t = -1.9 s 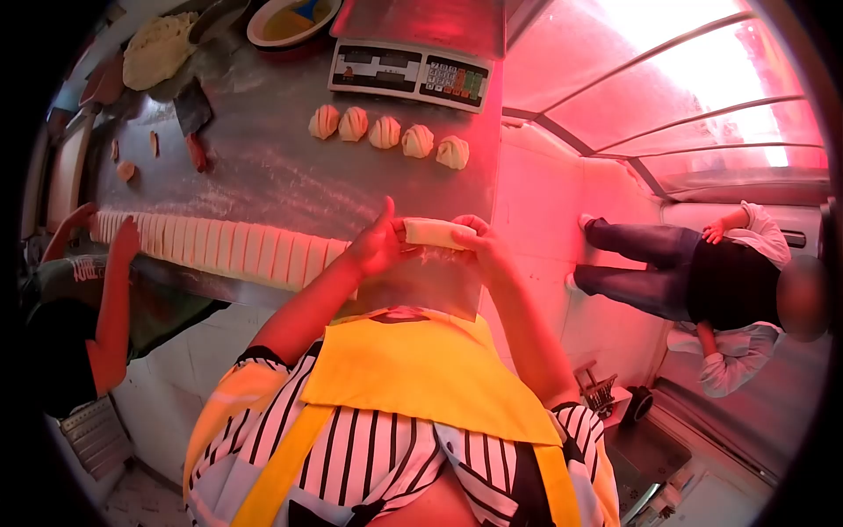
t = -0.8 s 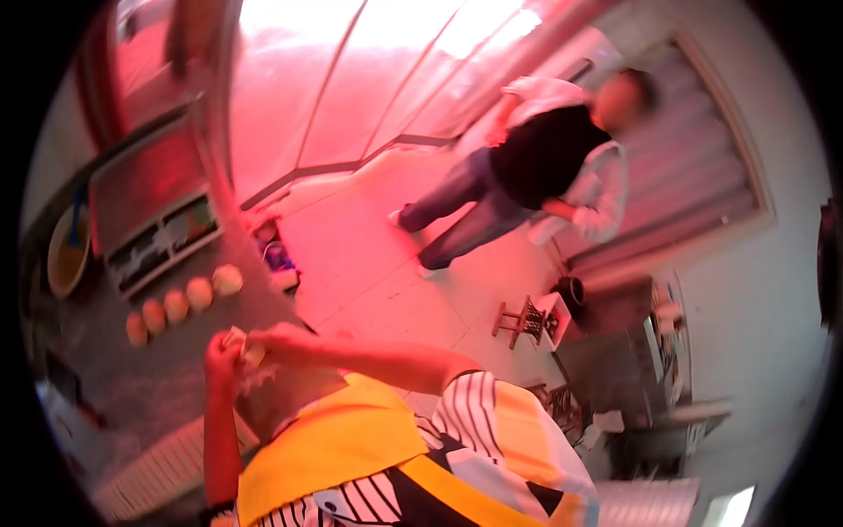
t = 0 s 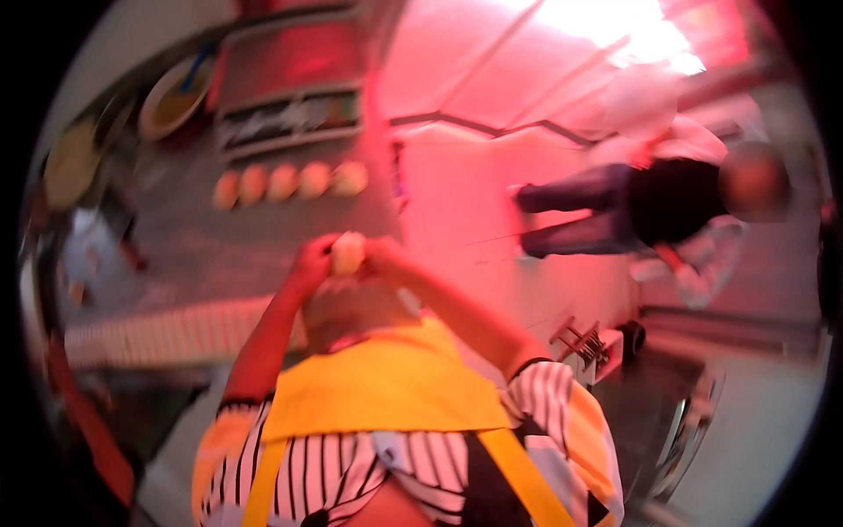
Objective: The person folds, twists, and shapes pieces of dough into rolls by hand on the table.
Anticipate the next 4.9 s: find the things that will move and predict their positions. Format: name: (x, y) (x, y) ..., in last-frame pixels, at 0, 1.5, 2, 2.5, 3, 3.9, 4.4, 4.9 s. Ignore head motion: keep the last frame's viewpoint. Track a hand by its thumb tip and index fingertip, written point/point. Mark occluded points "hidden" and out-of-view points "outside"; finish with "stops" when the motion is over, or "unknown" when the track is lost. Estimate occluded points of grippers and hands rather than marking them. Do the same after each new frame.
pale layered dough piece: (348, 253) (351, 250) (357, 215) stops
pale layered dough piece: hidden hidden hidden (301, 322) (345, 301) (292, 284) (264, 260) (273, 254)
left hand: (342, 251)/(348, 240) (336, 246)/(332, 243) (350, 219)/(340, 208) (242, 289)/(233, 273) (332, 323)/(326, 304) (280, 301)/(276, 283) (233, 263)/(244, 254) (254, 252)/(263, 244)
right hand: (355, 241)/(348, 257) (361, 245)/(360, 232) (366, 216)/(368, 208) (293, 315)/(286, 292) (353, 310)/(337, 287) (300, 295)/(295, 284) (260, 261)/(264, 254) (275, 257)/(276, 239)

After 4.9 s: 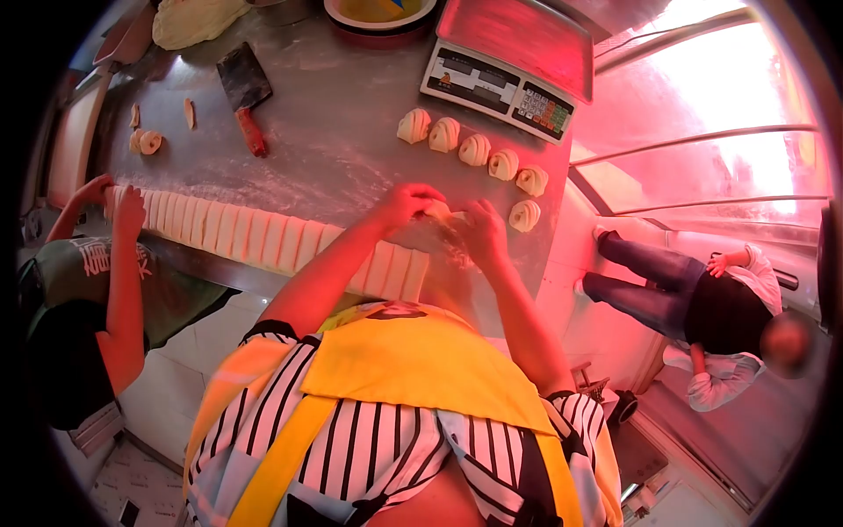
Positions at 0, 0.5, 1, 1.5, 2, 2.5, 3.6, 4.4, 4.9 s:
pale layered dough piece: (443, 215) (460, 226) (435, 213) (435, 213) (435, 213) (449, 222) (452, 225) (431, 207) (431, 209)
small dough scrap: (190, 113) (190, 113) (190, 113) (234, 104) (444, 194) hidden hidden hidden hidden
left hand: (430, 205)/(440, 202) (445, 225)/(451, 219) (209, 109)/(203, 109) (223, 109)/(224, 105) (409, 203)/(412, 193) (413, 195)/(408, 194) (431, 222)/(435, 218) (408, 197)/(411, 196) (420, 195)/(411, 190)
right hand: (455, 223)/(463, 206) (490, 243)/(492, 233) (469, 262)/(473, 243) (428, 209)/(424, 195) (450, 199)/(444, 189) (436, 215)/(432, 201) (477, 243)/(477, 227) (437, 215)/(452, 199) (442, 212)/(449, 200)

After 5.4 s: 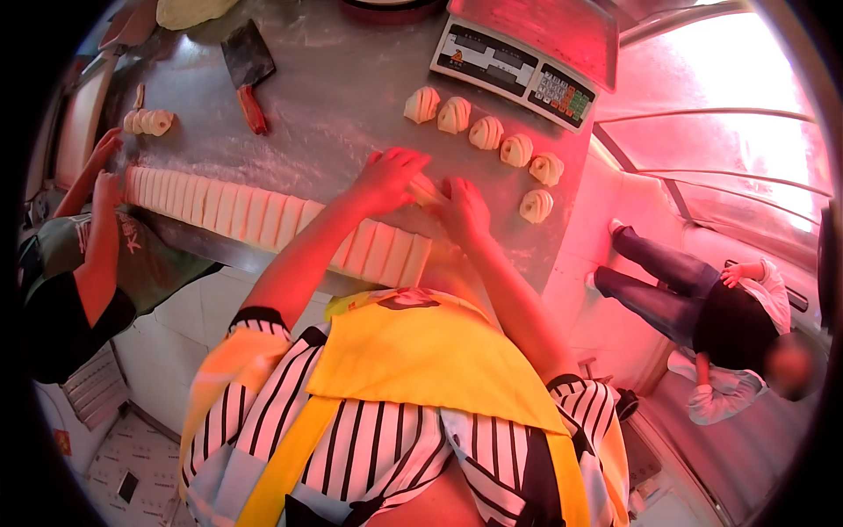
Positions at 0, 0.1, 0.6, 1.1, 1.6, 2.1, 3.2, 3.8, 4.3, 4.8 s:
pale layered dough piece: (425, 192) (425, 193) (438, 204) (432, 203) (446, 207) (447, 214) (458, 215) (446, 203) (443, 203) (452, 208)
left hand: (411, 191)/(422, 164) (405, 193)/(421, 168) (425, 203)/(439, 185) (425, 187)/(434, 184) (443, 206)/(441, 200) (439, 211)/(449, 217) (446, 240)/(452, 235) (433, 207)/(432, 186) (428, 203)/(439, 196) (446, 203)/(449, 192)
right hand: (431, 207)/(445, 192) (429, 210)/(440, 196) (445, 219)/(447, 193) (443, 223)/(446, 201) (451, 212)/(461, 195) (470, 233)/(478, 220) (464, 207)/(464, 204) (449, 186)/(432, 196) (450, 209)/(443, 208) (449, 208)/(440, 210)

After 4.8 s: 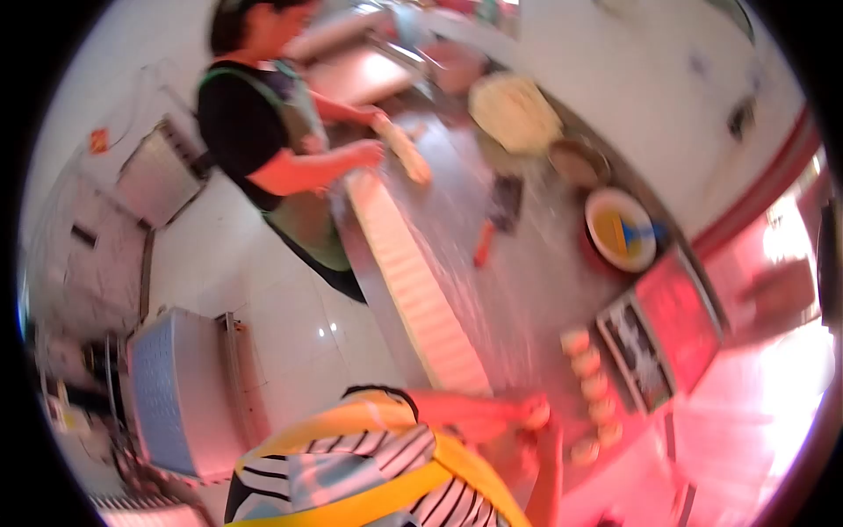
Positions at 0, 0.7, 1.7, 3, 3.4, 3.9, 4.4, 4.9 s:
pale layered dough piece: (535, 414) (530, 410) (524, 410) (579, 424) stops
pale layered dough piece: hidden hidden hidden (481, 428) (517, 443) (530, 440) (529, 438) (530, 432)
left hand: (534, 408)/(542, 403) (523, 403)/(528, 394) (517, 400)/(520, 392) (520, 390)/(531, 375) (492, 439)/(514, 430) (526, 442)/(535, 428) (532, 426)/(528, 434) (529, 417)/(532, 416)
right hand: (538, 412)/(532, 409) (532, 420)/(536, 413) (532, 416)/(533, 416) (485, 427)/(505, 412) (515, 455)/(534, 435) (528, 446)/(536, 439) (537, 452)/(549, 441) (527, 451)/(537, 440)

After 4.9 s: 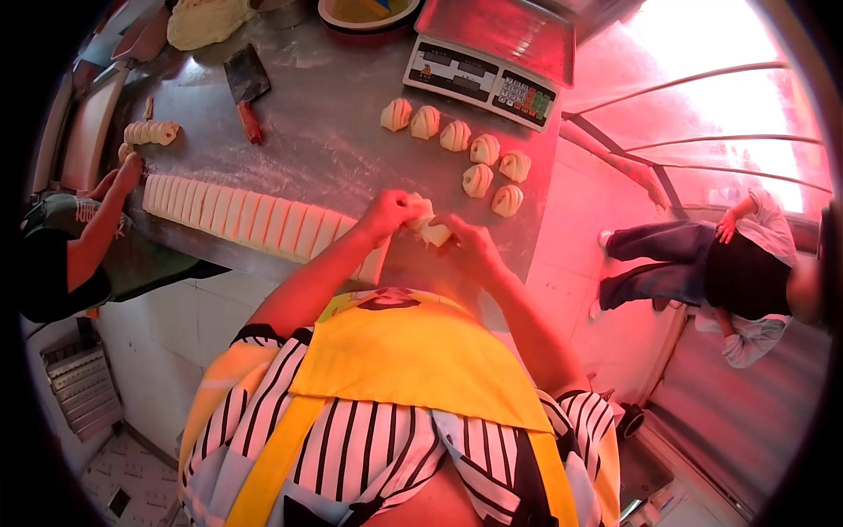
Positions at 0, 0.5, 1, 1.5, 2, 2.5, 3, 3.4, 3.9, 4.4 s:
pale layered dough piece: (427, 223) (432, 224) (436, 213) (436, 218) (436, 218) (443, 170) stops
pale layered dough piece: hidden hidden hidden hidden hidden (371, 253) (367, 263) (400, 243) (425, 219) (429, 229)
left hand: (417, 212)/(420, 208) (427, 219)/(429, 199) (428, 215)/(429, 206) (427, 216)/(426, 205) (423, 214)/(420, 205) (429, 166)/(431, 151) (366, 251)/(378, 217) (382, 231)/(401, 225) (419, 210)/(418, 206) (418, 213)/(420, 202)
right hand: (442, 241)/(439, 224) (442, 203)/(430, 212) (444, 216)/(443, 216) (448, 223)/(448, 217) (450, 223)/(454, 221) (452, 226)/(454, 229) (375, 268)/(377, 240) (425, 250)/(425, 226) (432, 225)/(440, 213) (441, 229)/(439, 219)

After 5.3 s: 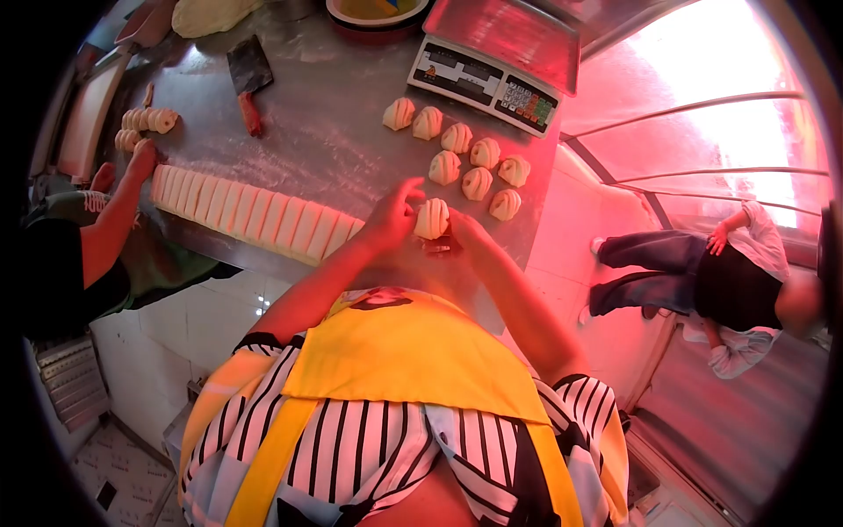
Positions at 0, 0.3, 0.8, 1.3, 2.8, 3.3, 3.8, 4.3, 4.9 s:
pale layered dough piece: (432, 219) (428, 212) (429, 229) (428, 225) (413, 154) stops
pale layered dough piece: hidden hidden hidden (352, 241) (416, 224) (421, 214) (425, 226) (434, 217) (421, 209)
left hand: (422, 207)/(422, 195) (419, 209)/(421, 200) (417, 232)/(419, 222) (417, 225)/(416, 221) (397, 228)/(403, 207) (417, 217)/(414, 203) (412, 211)/(416, 199) (420, 236)/(429, 224) (414, 207)/(417, 202)
right hand: (442, 205)/(426, 219) (441, 208)/(433, 216) (440, 234)/(441, 223) (442, 228)/(444, 225) (422, 237)/(421, 213) (426, 230)/(431, 212) (430, 233)/(428, 216) (439, 193)/(434, 199) (435, 201)/(423, 214)

